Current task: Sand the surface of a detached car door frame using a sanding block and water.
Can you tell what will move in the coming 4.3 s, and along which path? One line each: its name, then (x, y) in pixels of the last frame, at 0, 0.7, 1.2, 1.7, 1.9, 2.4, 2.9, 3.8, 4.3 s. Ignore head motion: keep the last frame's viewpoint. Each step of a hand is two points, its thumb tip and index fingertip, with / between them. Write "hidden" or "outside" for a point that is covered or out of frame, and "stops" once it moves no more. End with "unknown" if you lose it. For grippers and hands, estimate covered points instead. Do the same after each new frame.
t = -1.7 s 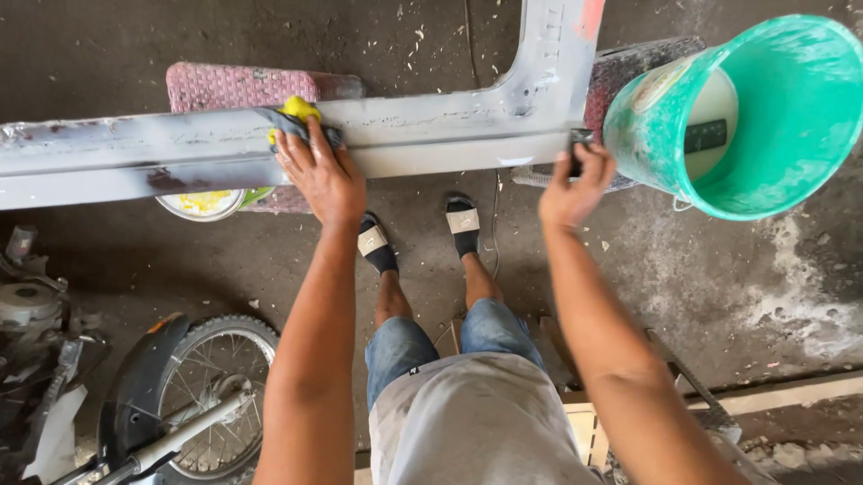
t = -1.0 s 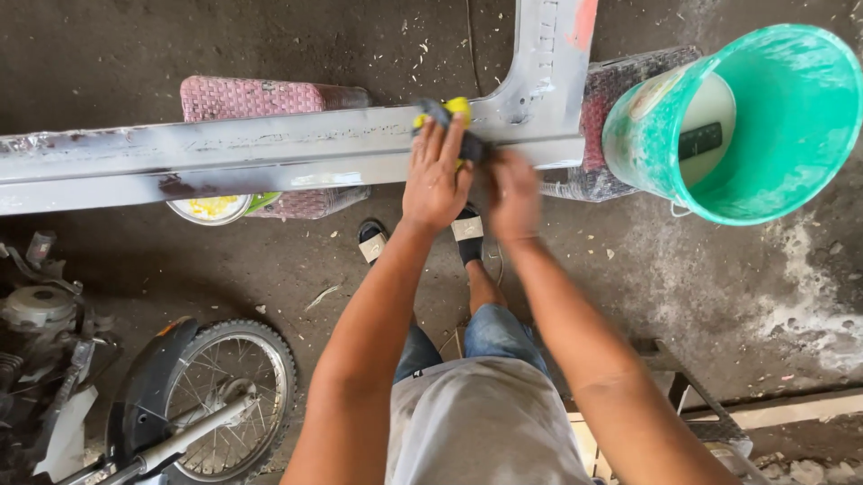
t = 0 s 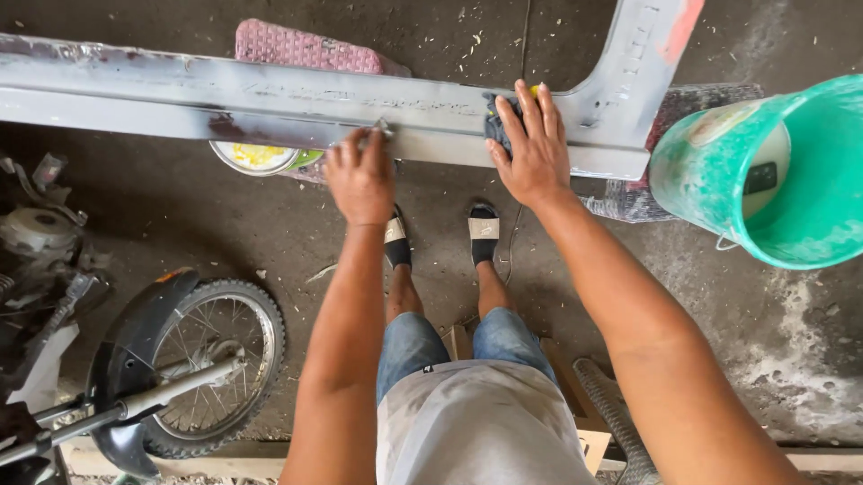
yellow and gray rag: (510, 119) (496, 119) (500, 123) (499, 125) (499, 126) (498, 125) (500, 124) (354, 95) (348, 88)
small dark sanding block: (374, 135) (448, 161) (390, 135) (351, 106) (430, 109) (433, 109) (396, 106) (281, 81) (183, 73)
left hand: (381, 147)/(376, 128) (483, 205)/(474, 161) (426, 174)/(402, 130) (414, 145)/(379, 102) (479, 152)/(436, 105) (468, 161)/(442, 107) (440, 155)/(420, 103) (325, 122)/(288, 79) (269, 104)/(226, 69)
right hand: (489, 143)/(501, 99) (487, 131)/(495, 96) (490, 138)/(499, 102) (490, 140)/(497, 105) (490, 139)/(499, 104) (491, 137)/(499, 102) (493, 138)/(500, 104) (350, 98)/(346, 70) (350, 99)/(344, 70)

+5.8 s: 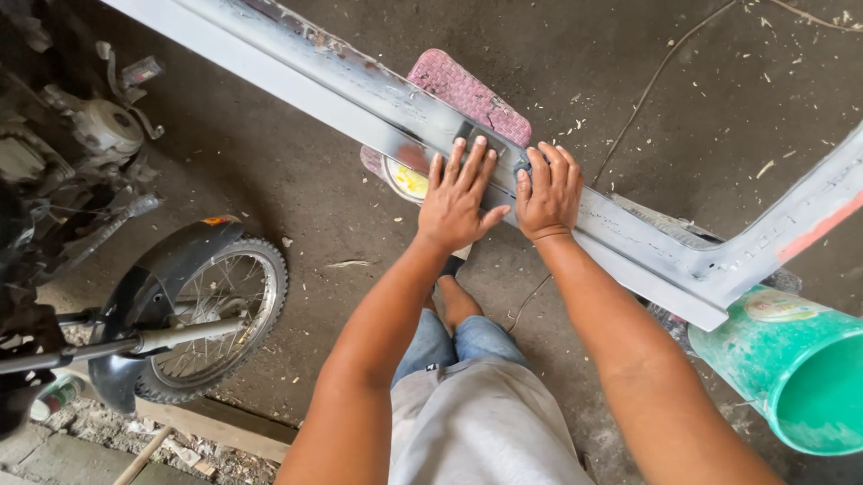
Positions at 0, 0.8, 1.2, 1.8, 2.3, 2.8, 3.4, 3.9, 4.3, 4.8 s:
yellow and gray rag: (527, 166) (505, 138) (381, 58) (336, 29) (335, 38) (335, 37) (335, 33) (335, 38) (331, 36) (348, 48)
small dark sanding block: (477, 143) (346, 61) (326, 45) (288, 9) outside outside outside outside outside (302, 49)
left hand: (504, 202)/(482, 145) (380, 132)/(357, 72) (343, 108)/(336, 63) (317, 63)/outside (267, 53)/(242, 8) (216, 26)/outside outside outside (235, 18)/(220, 19) (321, 73)/(305, 69)
right hand: (521, 173)/(530, 150) (502, 136)/(507, 118) (374, 62)/(381, 34) (333, 47)/(336, 16) (327, 47)/(333, 14) (326, 47)/(332, 13) (326, 46)/(332, 12) (327, 48)/(334, 14) (324, 48)/(330, 15) (348, 66)/(350, 34)

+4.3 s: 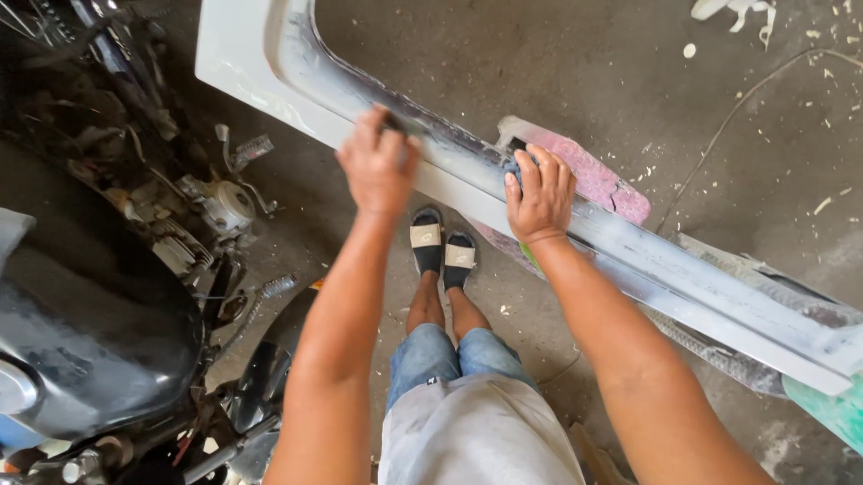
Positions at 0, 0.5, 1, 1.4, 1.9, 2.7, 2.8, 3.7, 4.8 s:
yellow and gray rag: (516, 167) (528, 174) (583, 201) (595, 206) (599, 210) (590, 213) (593, 213) (516, 168) (515, 171)
small dark sanding block: (394, 128) (483, 173) (514, 175) (543, 203) (558, 208) (446, 181) (445, 176) (406, 150) (439, 182)
left hand: (423, 148)/(411, 149) (499, 193)/(486, 191) (517, 196)/(507, 191) (552, 221)/(546, 212) (568, 226)/(556, 215) (479, 188)/(463, 180) (469, 188)/(455, 180) (428, 157)/(413, 148) (442, 190)/(433, 180)
right hand: (507, 175)/(518, 151) (526, 188)/(533, 164) (578, 214)/(588, 191) (589, 216)/(601, 194) (594, 216)/(605, 195) (586, 216)/(600, 194) (585, 216)/(600, 194) (511, 180)/(518, 158) (509, 180)/(515, 155)

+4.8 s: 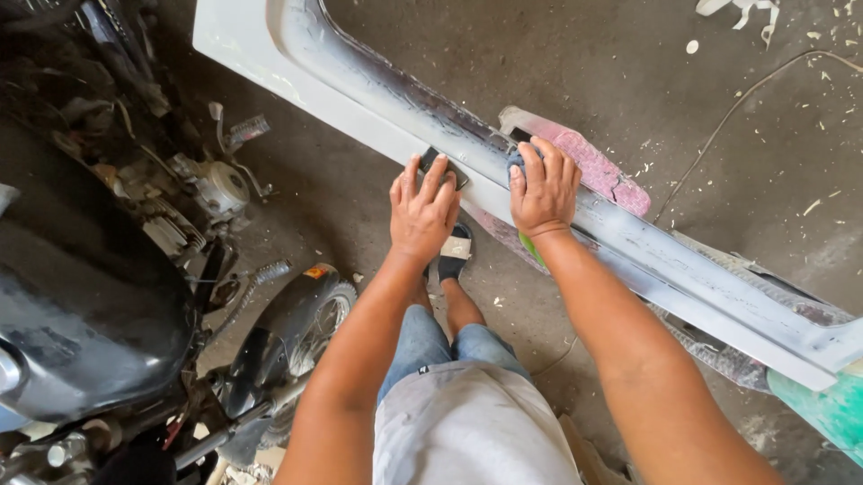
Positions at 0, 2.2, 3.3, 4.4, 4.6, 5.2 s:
yellow and gray rag: (520, 159) hidden (604, 226) (646, 309) (666, 334) (789, 386)
small dark sanding block: (442, 168) (349, 135) (504, 200) (594, 288) (612, 310) (744, 369)
left hand: (445, 177)/(437, 167) (400, 167)/(363, 131) (489, 224)/(513, 198) (603, 303)/(614, 289) (607, 327)/(627, 307) (725, 387)/(743, 364)

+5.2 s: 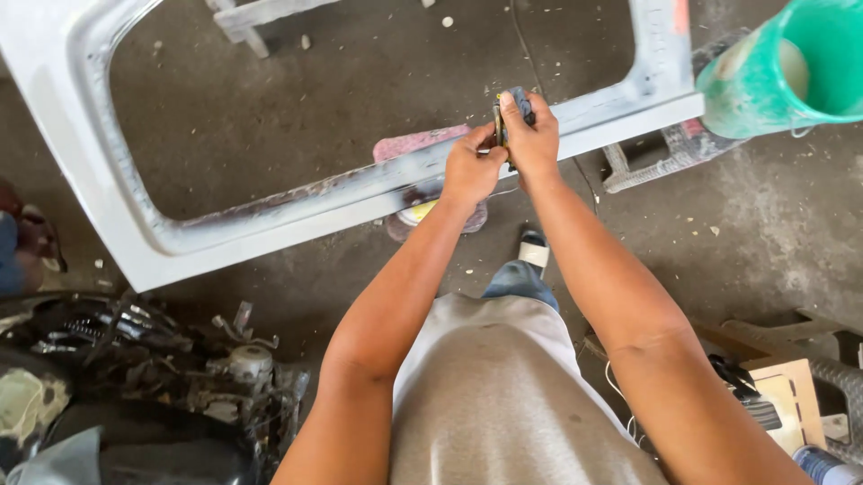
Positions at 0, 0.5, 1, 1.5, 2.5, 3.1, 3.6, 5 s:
yellow and gray rag: (516, 108) (639, 70) (710, 37) (776, 15) outside outside outside (647, 94)
small dark sanding block: (498, 128) (610, 87) (674, 65) (721, 42) outside outside outside (722, 118)
left hand: (499, 150)/(501, 126) (610, 110)/(611, 85) (682, 87)/(679, 67) (723, 62)/(724, 43) outside outside outside/(854, 74) (672, 104)/(665, 82)
right hand: (503, 100)/(505, 100) (638, 50)/(635, 53) (709, 17)/(698, 34) outside/(774, 10) outside outside outside (725, 129)/(718, 124)

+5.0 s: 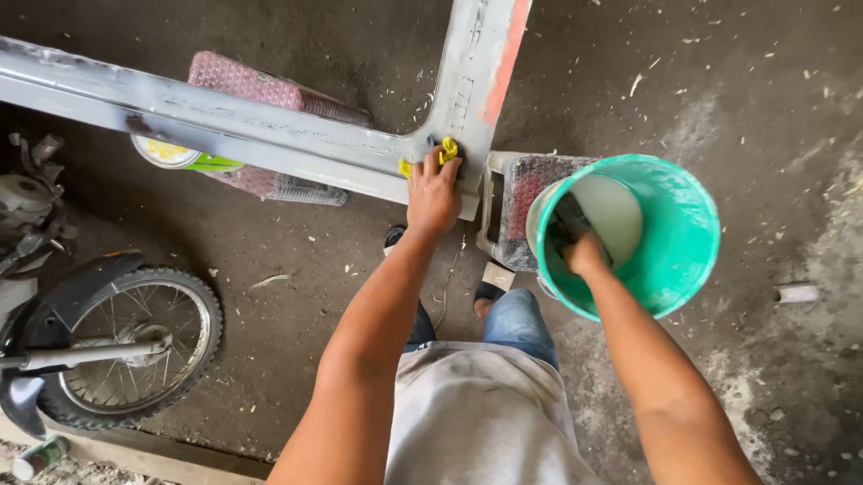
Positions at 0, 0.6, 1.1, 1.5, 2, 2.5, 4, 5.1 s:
yellow and gray rag: (431, 159) (485, 206) (393, 186) (393, 175) (485, 53) (486, 65) (441, 103) (440, 104)
small dark sanding block: (565, 232) (505, 194) (406, 183) (445, 165) (503, 95) (548, 81) (483, 104) (485, 100)
left hand: (454, 185)/(459, 156) (481, 201)/(488, 185) (386, 171)/(400, 163) (393, 162)/(404, 157) (491, 75)/(489, 43) (505, 94)/(508, 76) (447, 135)/(445, 105) (446, 137)/(444, 106)
right hand: (559, 244)/(560, 235) (500, 211)/(508, 177) (392, 193)/(402, 167) (433, 173)/(449, 156) (494, 102)/(503, 79) (530, 87)/(546, 67) (475, 122)/(477, 86) (478, 119)/(479, 84)

